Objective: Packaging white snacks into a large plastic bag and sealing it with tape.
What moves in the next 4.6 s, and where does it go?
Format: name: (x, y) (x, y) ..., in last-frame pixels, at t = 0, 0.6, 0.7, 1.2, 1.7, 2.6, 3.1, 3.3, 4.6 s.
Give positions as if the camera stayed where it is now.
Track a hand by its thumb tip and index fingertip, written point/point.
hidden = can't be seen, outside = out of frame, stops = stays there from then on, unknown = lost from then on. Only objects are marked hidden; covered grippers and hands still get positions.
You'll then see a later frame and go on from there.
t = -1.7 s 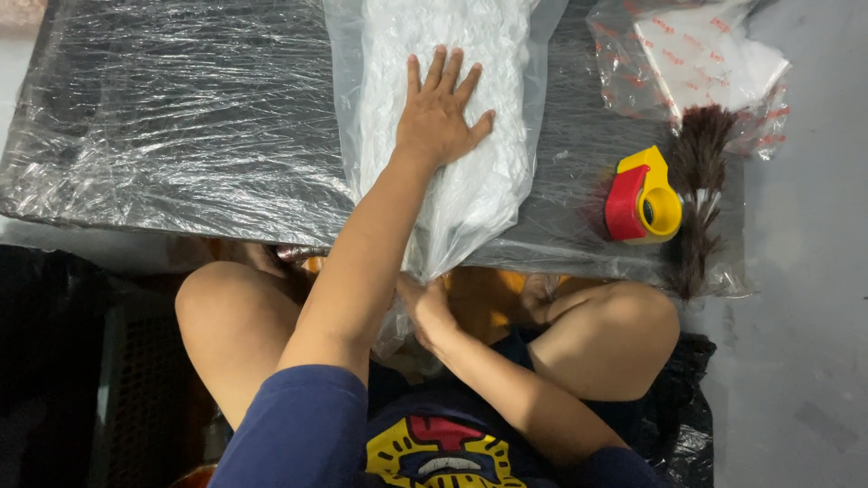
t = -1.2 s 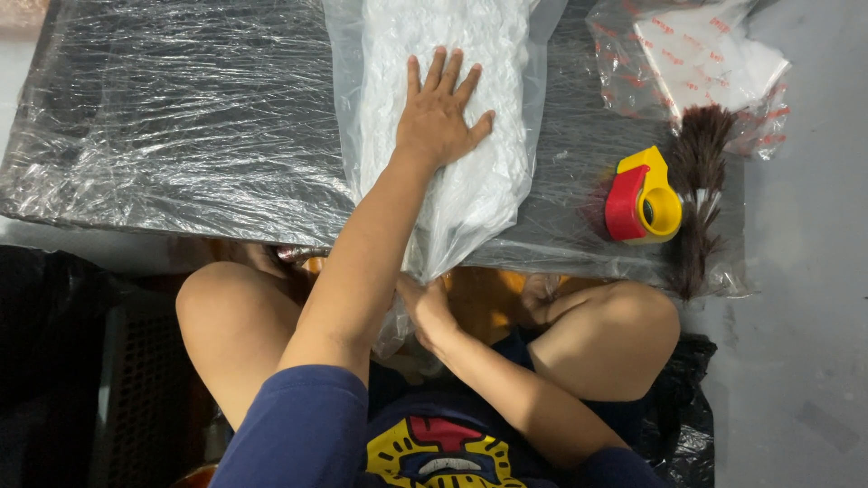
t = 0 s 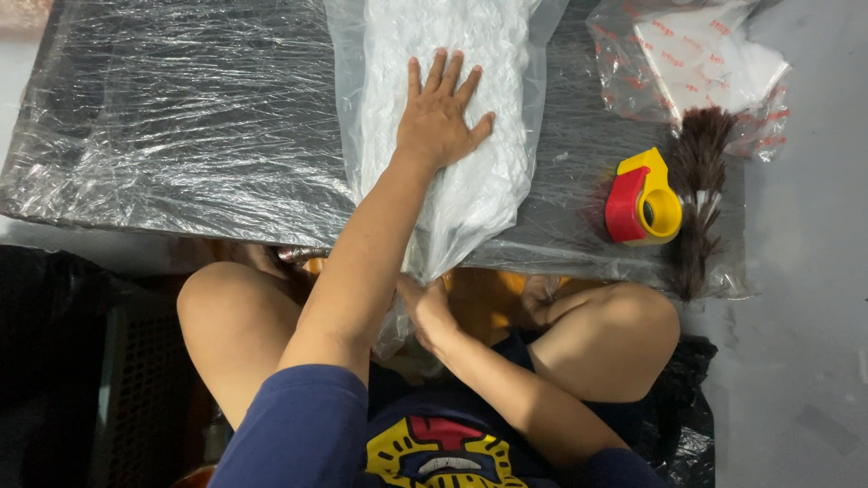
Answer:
left hand: (490, 114)/(473, 67) (491, 114)/(474, 67) (490, 114)/(474, 66) (489, 114)/(473, 67) (491, 114)/(472, 66) (330, 95)/(332, 100) (326, 84)/(323, 86) (352, 60)/(332, 30) (534, 104)/(524, 106)
right hand: (392, 274)/(391, 291) (393, 275)/(395, 265) (391, 274)/(391, 269) (390, 272)/(388, 281) (391, 276)/(389, 283) (388, 279)/(399, 283) (393, 282)/(395, 283) (392, 282)/(392, 285) (501, 316)/(495, 312)

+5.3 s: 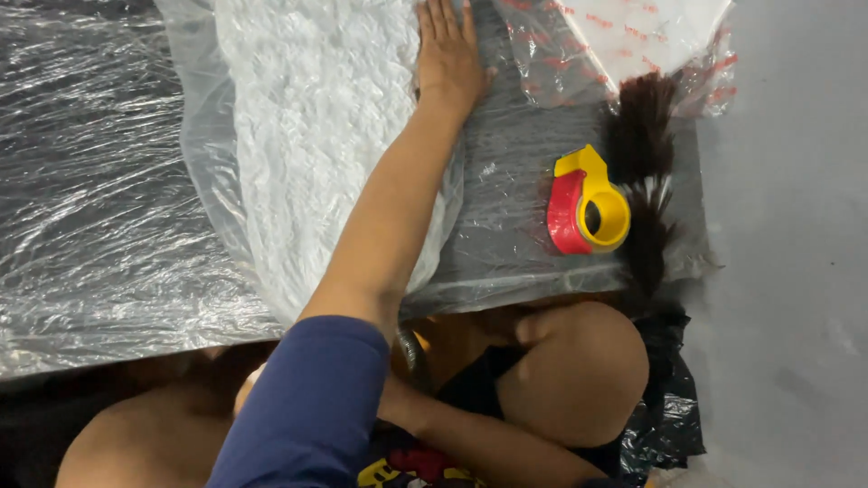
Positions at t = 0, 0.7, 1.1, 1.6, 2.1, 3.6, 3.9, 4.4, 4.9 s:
clear plastic bag with white contents: (332, 108) (330, 147) (321, 182) (326, 175) (328, 181) (329, 175) stops
vacuum hose with gray nozzle: (410, 355) (381, 427) (361, 477) (377, 458) (378, 450) stops
left hand: (490, 68)/(458, 6) (417, 153)/(372, 89) (383, 237)/(328, 152) (386, 233)/(328, 151) stops
right hand: (362, 321)/(361, 315) (318, 369)/(319, 355) (315, 395)/(312, 405) (334, 385)/(330, 393) (331, 381)/(329, 395) (328, 377)/(325, 377) (329, 377)/(325, 377) (331, 377)/(326, 364) (328, 379)/(325, 375)

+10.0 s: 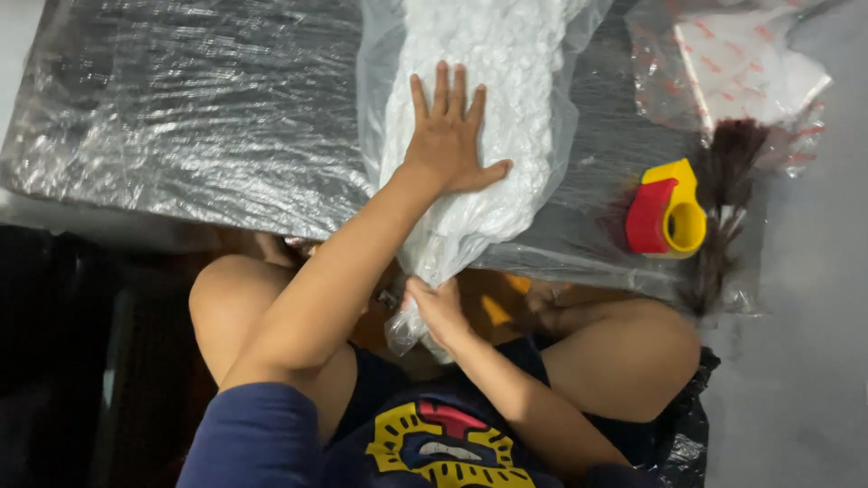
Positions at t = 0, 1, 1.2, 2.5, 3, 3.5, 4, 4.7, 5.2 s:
clear plastic bag with white contents: (477, 98) (486, 98) (482, 101) (472, 111) (488, 116) (488, 107) (496, 109) (464, 114) (461, 92)
vacuum hose with gray nozzle: (439, 351) (465, 289) (466, 294) hidden hidden hidden (458, 374) (436, 377) (435, 366)
left hand: (509, 164)/(484, 84) (590, 188)/(575, 185) (596, 183)/(587, 164) unknown
right hand: (413, 285)/(408, 288) (407, 277)/(409, 265) (404, 276)/(409, 265) (417, 293)/(419, 275) (414, 302)/(415, 280) (416, 297)/(413, 281) (419, 287)/(415, 290) (414, 252)/(402, 257) (429, 216)/(434, 237)

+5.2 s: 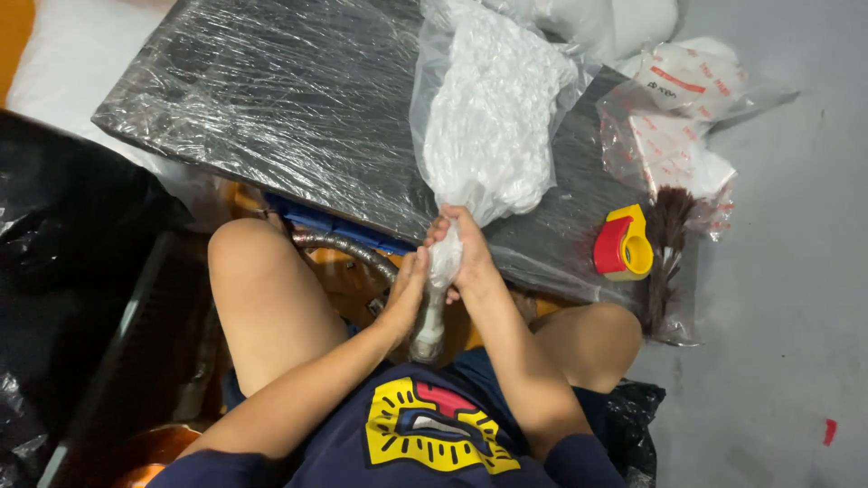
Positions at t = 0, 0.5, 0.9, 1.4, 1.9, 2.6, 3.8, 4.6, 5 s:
vacuum hose with gray nozzle: (429, 332) (422, 331) (425, 310) (422, 290) (423, 303) (370, 293) (495, 293) (522, 308) (522, 308)
left hand: (419, 244)/(436, 260) (405, 246)/(429, 261) (457, 273)/(416, 242) (439, 291)/(406, 247) (433, 311)/(405, 265) (378, 286)/(366, 282) (466, 261)/(464, 259) (314, 322)/(322, 323) outside
right hand: (446, 207)/(447, 224) (444, 189)/(440, 204) (450, 171)/(445, 187) (458, 167)/(451, 182) (458, 174)/(456, 189) (464, 206)/(484, 211) (476, 200)/(485, 213) (484, 209)/(496, 215) (483, 216)/(491, 213)

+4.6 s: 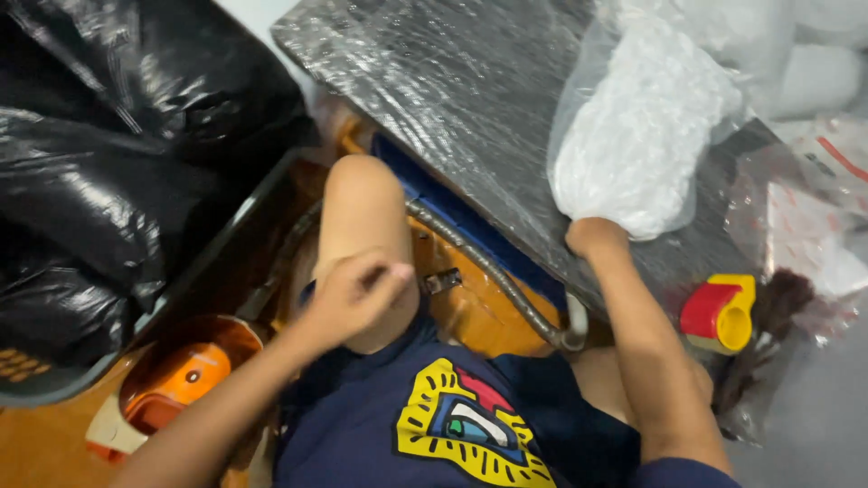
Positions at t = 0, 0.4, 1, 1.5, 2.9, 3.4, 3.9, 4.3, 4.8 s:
clear plastic bag with white contents: (644, 129) (626, 134) (587, 181) (629, 146) (645, 141) (619, 106) (617, 119) (614, 126) (631, 117)
left hand: (408, 277)/(413, 281) (188, 440)/(161, 445) (157, 452)/(115, 453) (166, 460)/(156, 444) (639, 134)/(590, 133) (642, 214)/(676, 154) (622, 235)/(638, 190) (558, 138)/(518, 143) (609, 128)/(572, 114)
right hand: (579, 223)/(586, 233) (573, 230)/(580, 229) (573, 223)/(586, 227) (573, 225)/(584, 226) (556, 245)/(549, 242) (540, 239)/(537, 231) (554, 249)/(558, 253) (558, 246)/(575, 244) (565, 234)/(573, 240)

